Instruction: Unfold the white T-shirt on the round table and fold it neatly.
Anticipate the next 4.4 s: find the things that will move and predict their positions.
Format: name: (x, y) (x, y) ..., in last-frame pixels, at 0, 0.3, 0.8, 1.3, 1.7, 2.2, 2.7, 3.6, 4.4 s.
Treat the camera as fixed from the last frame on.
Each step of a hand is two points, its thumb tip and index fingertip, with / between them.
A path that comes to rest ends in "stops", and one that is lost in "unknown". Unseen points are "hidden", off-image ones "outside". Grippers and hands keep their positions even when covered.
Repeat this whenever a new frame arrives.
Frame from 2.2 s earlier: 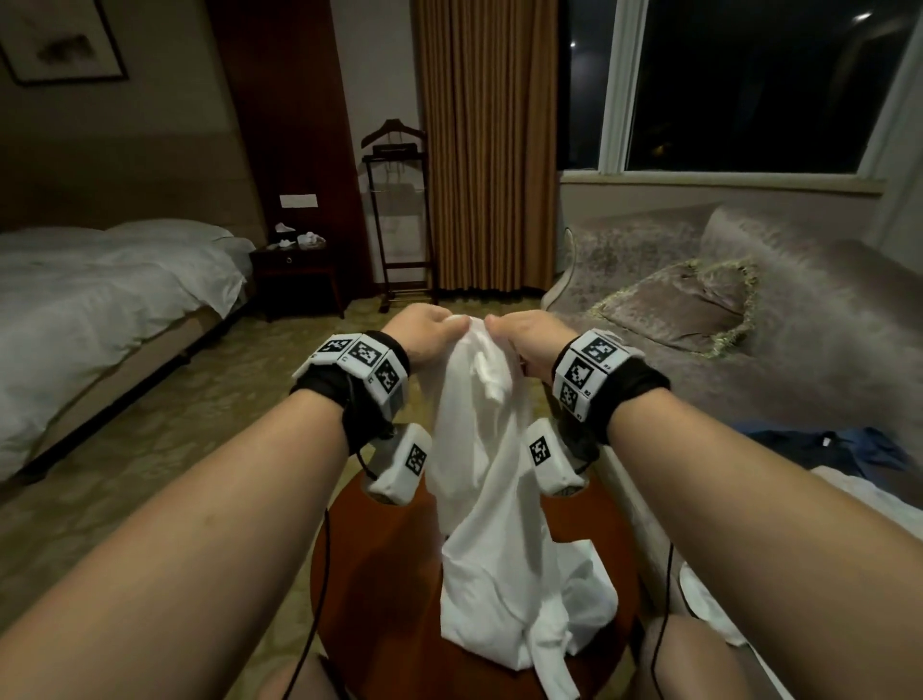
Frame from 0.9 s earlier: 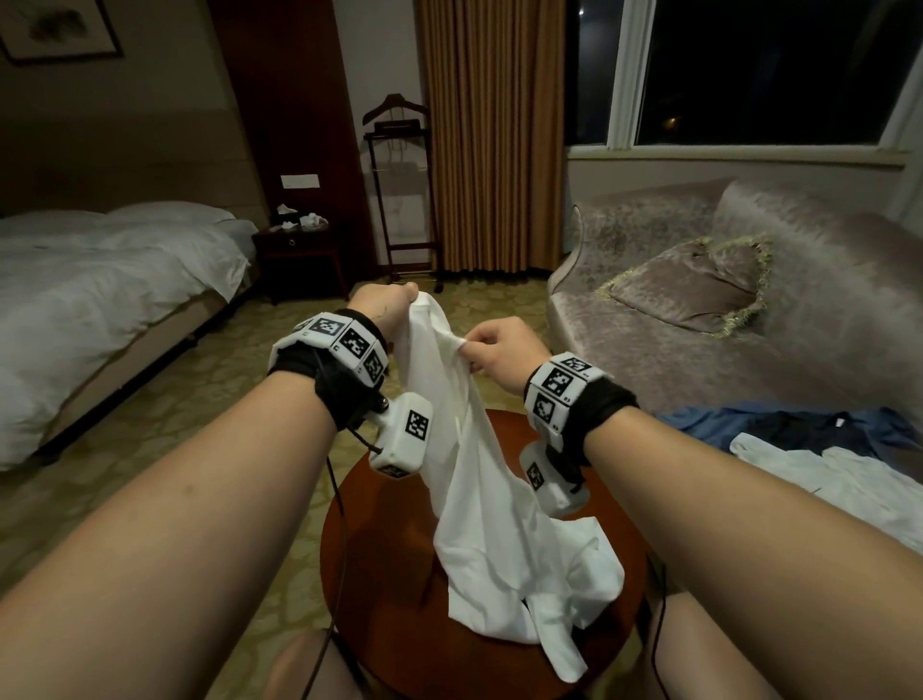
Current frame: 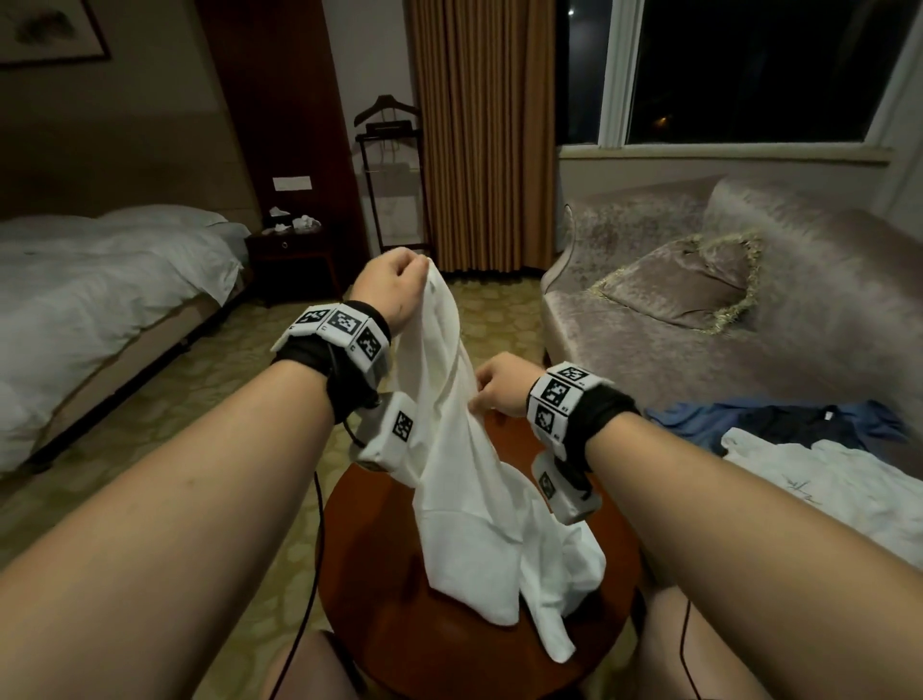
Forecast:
white T-shirt with chest logo: (473, 476) (459, 420) (452, 433) (452, 434) (444, 437) (444, 444) (457, 439) (446, 436) (489, 348)
left hand: (423, 252)/(429, 271) (394, 220)/(401, 237) (403, 218)/(410, 238) (337, 242)/(350, 265) (320, 249)/(331, 266) (377, 307)/(378, 299) (400, 294)/(399, 302) (362, 287)/(358, 303) outside/(244, 66)
right hand: (468, 409)/(471, 402) (524, 325)/(532, 304) (470, 347)/(471, 360) (538, 325)/(535, 332) (532, 329)/(518, 319) (523, 327)/(526, 328) (561, 327)/(557, 339) (547, 339)/(550, 353) outside

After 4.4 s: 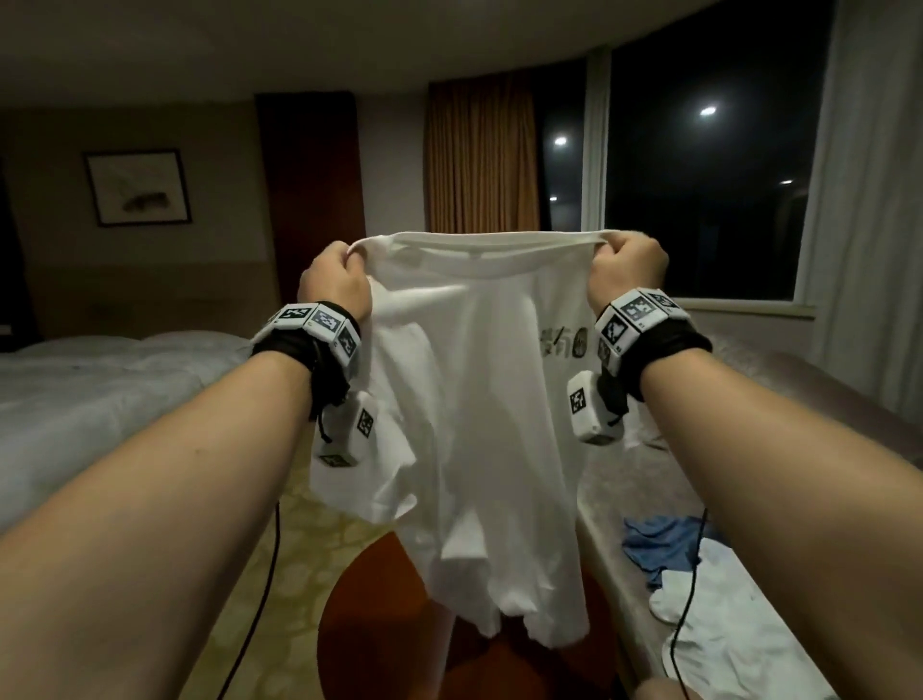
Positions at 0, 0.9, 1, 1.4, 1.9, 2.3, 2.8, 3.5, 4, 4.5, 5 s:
white T-shirt with chest logo: (476, 426) (481, 521) (480, 524) (478, 528) (475, 539) (481, 546) (470, 524) (451, 550) (460, 565) (476, 557) (482, 549)
left hand: (354, 245)/(355, 273) (406, 322)/(404, 324) (406, 313)/(400, 320) (395, 341)/(435, 313) (393, 365)/(409, 365) (412, 381)/(384, 384) (379, 308)/(375, 321) (411, 327)/(404, 325) (391, 370)/(414, 373) (397, 389)/(378, 402) (407, 352)/(397, 361)
right hand: (609, 239)/(597, 234) (588, 304)/(568, 300) (582, 308)/(561, 300) (568, 320)/(563, 316) (554, 333)/(548, 333) (556, 356)/(557, 358) (559, 342)/(565, 351) (538, 410)/(518, 417) (545, 402)/(559, 403) (561, 375)/(572, 385) (575, 368)/(577, 376)

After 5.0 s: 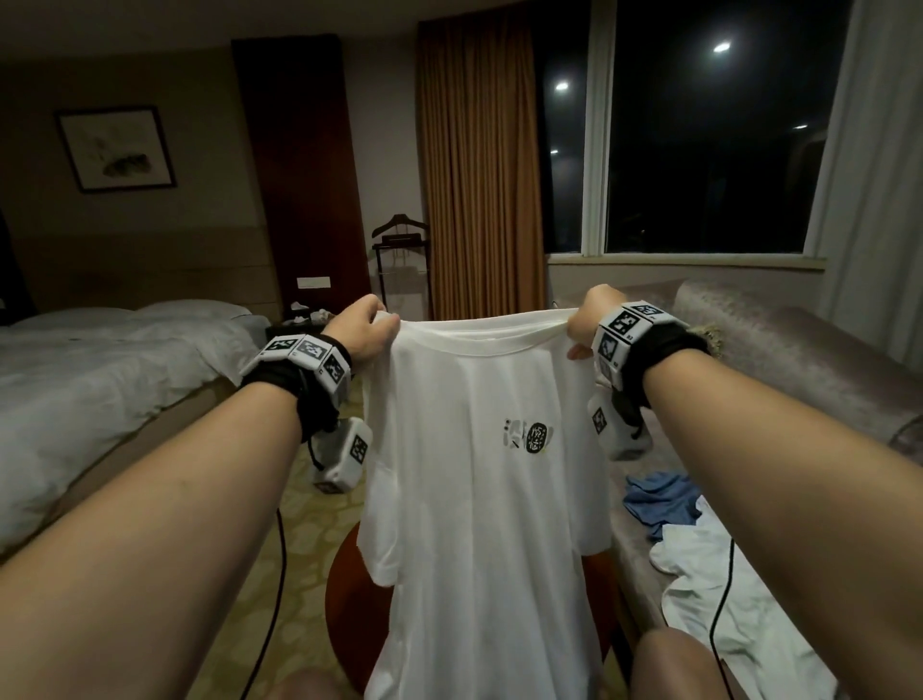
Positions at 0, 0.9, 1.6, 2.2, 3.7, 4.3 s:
white T-shirt with chest logo: (483, 512) (481, 516) (519, 521) (481, 570) (479, 609) (457, 595)
left hand: (399, 312)/(389, 323) (407, 336)/(397, 332) (425, 275)/(415, 273) (402, 453)/(377, 473) (331, 559)/(318, 570) (314, 539)/(298, 547)
right hand: (578, 325)/(580, 334) (581, 293)/(571, 298) (636, 233)/(621, 231) (555, 406)/(552, 404) (398, 563)/(412, 516) (397, 555)/(414, 511)

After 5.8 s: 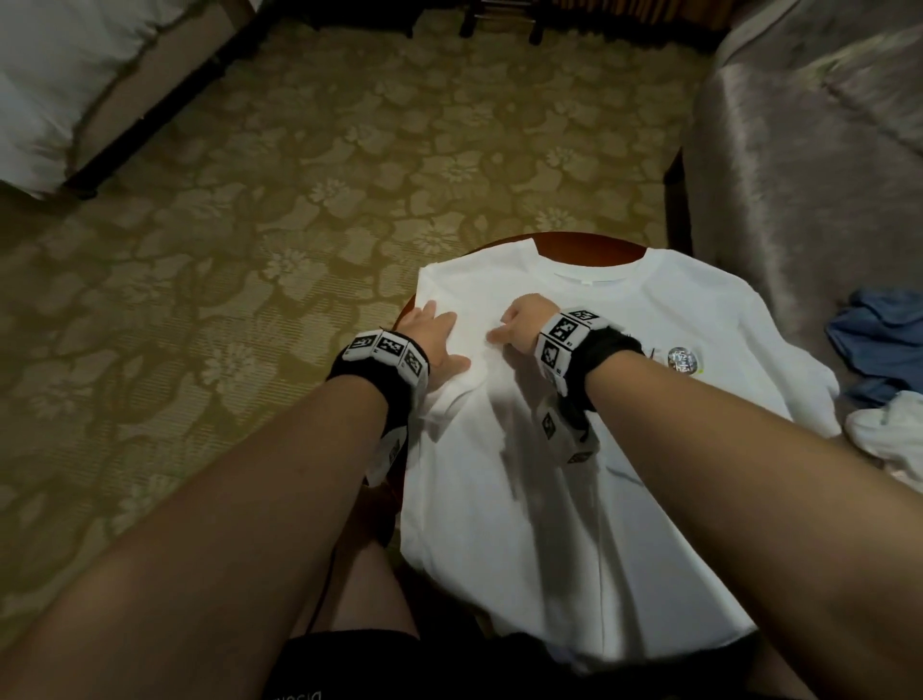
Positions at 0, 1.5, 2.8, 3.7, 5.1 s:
white T-shirt with chest logo: (606, 447) (608, 436) (612, 443) (621, 433) (601, 440)
left hand: (467, 358)/(448, 314) (681, 432)/(647, 326) (741, 357)/(675, 310) (724, 329)/(672, 279) (613, 359)/(547, 309)
right hand: (483, 330)/(508, 339) (790, 379)/(794, 380) (820, 364)/(808, 356) (824, 356)/(812, 339) (765, 300)/(756, 263)

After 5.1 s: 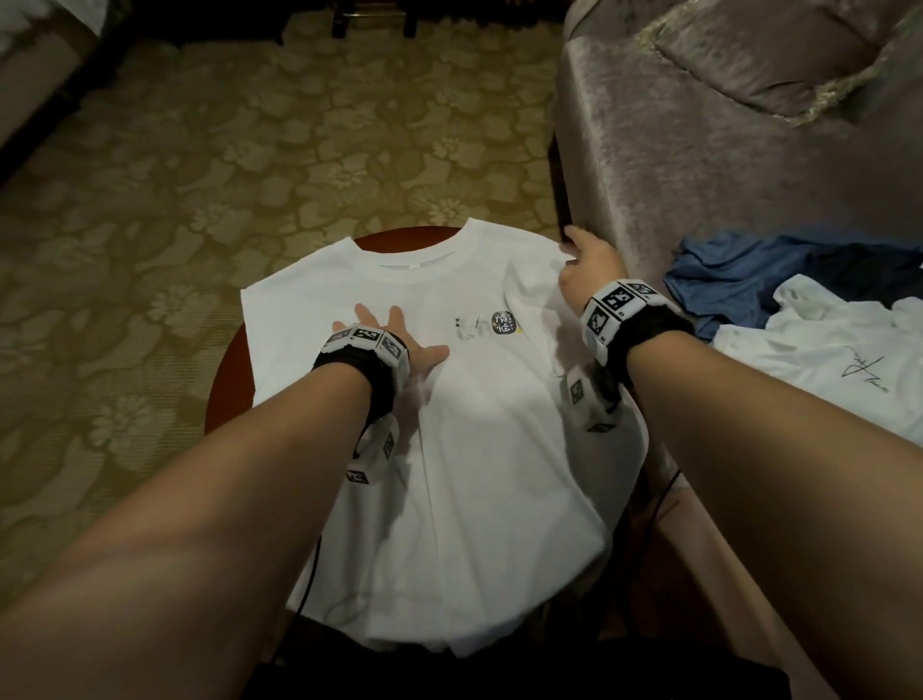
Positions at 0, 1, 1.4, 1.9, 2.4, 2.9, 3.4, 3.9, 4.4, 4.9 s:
white T-shirt with chest logo: (454, 426) (443, 425) (434, 424) (430, 440) (426, 459) (412, 425) (412, 423) (412, 420) (408, 426) (412, 443)
left hand: (450, 346)/(391, 308) (396, 368)/(346, 297) (377, 363)/(329, 304) unknown
right hand: (570, 265)/(563, 231) (495, 371)/(541, 294) (494, 375)/(528, 300) unknown

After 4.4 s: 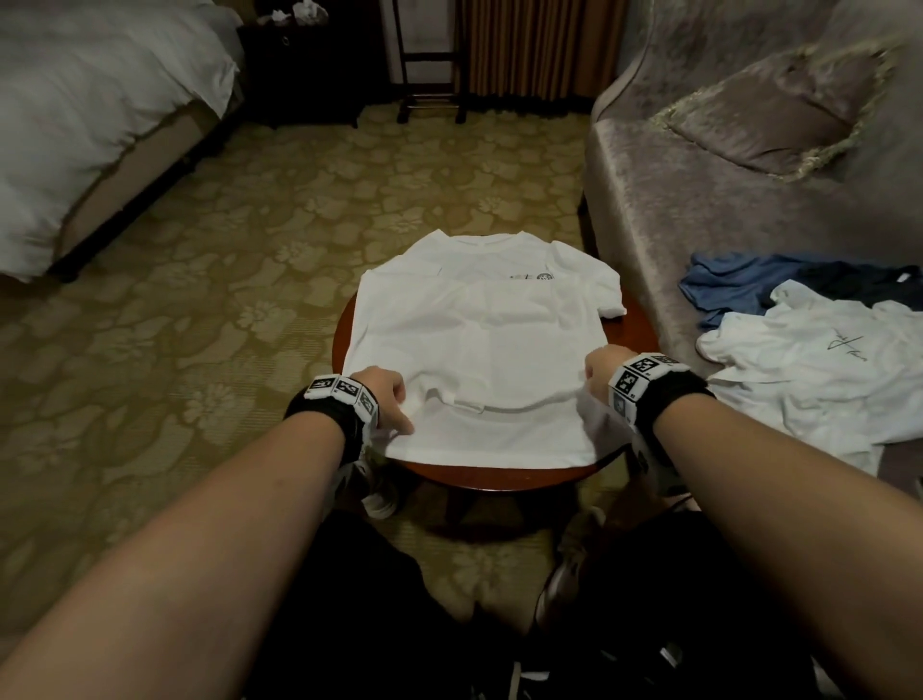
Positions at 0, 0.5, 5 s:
white T-shirt with chest logo: (483, 354) (489, 359) (521, 332)
left hand: (410, 429)/(398, 404) (350, 350)/(346, 362) (266, 293)/(276, 295)
right hand: (596, 396)/(597, 384) (640, 340)/(638, 341) unknown

